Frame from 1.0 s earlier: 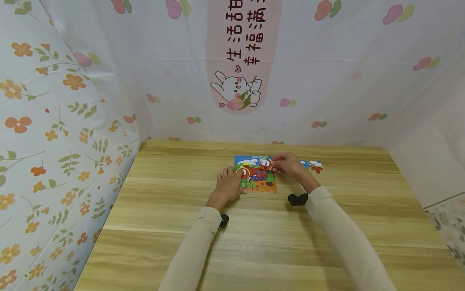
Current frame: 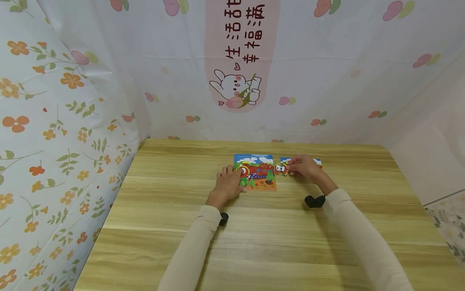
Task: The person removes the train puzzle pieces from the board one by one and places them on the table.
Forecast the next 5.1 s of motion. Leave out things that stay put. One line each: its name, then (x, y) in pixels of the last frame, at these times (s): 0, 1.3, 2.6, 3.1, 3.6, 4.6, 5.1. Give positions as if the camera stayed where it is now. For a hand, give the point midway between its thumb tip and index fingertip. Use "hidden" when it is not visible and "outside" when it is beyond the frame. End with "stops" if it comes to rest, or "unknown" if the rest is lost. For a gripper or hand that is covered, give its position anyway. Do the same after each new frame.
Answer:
right hand: (290, 167) (296, 173) (277, 166) (265, 168) (258, 171) (259, 168) (260, 165)

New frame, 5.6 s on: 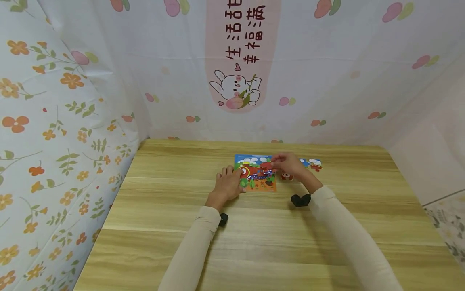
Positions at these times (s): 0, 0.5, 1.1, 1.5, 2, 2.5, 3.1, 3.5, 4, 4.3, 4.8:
red and purple center puzzle piece: (266, 170) (280, 169) (295, 171) (302, 173) stops
right hand: (274, 162) (286, 163) (301, 167) (308, 169) (310, 172) (310, 173) (310, 171) (307, 165) (297, 161) (288, 163) (278, 169)

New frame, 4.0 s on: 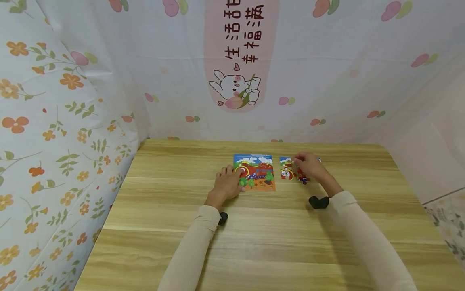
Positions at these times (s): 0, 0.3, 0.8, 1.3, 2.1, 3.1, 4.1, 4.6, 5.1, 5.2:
red and green edge puzzle piece: (267, 171) (267, 171) (267, 171) (267, 171) (267, 172) (268, 171) (267, 170) (277, 167) (292, 166) (295, 167)
right hand: (297, 160) (288, 162) (277, 168) (268, 169) (268, 174) (270, 170) (270, 166) (283, 163) (297, 164) (299, 164)

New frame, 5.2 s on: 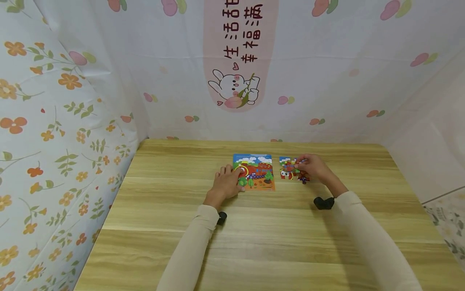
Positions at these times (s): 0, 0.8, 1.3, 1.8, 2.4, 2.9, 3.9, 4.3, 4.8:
red and green edge puzzle piece: (294, 167) (308, 169) (317, 173) stops
right hand: (298, 164) (315, 168) (326, 174) (327, 175) (327, 176) (322, 169) (275, 171) (268, 176) (251, 176)

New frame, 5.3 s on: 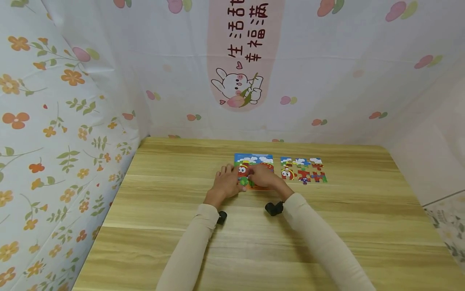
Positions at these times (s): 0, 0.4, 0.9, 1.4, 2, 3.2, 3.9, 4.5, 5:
corner puzzle piece with green cactus: (243, 181) (244, 181) (243, 181) (245, 180) (260, 179) (285, 187) (289, 189) stops
right hand: (249, 177) (250, 177) (249, 177) (251, 175) (265, 172) (293, 183) (298, 185) stops

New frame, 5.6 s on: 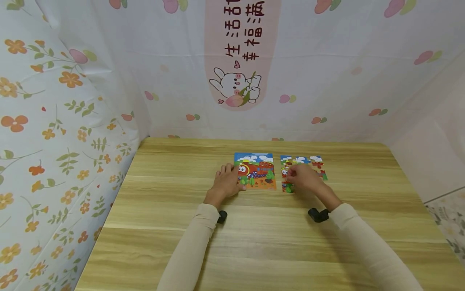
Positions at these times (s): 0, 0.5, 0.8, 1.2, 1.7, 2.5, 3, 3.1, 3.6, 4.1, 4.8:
orange and green edge puzzle piece: (255, 183) (255, 183) (255, 183) (255, 183) (254, 182) (253, 182) (254, 182) (254, 182) (257, 180) (274, 179) (291, 183)
right hand: (291, 179) (280, 180) (274, 180) (263, 179) (259, 182) (259, 182) (262, 180) (262, 180) (265, 175) (281, 176) (300, 180)

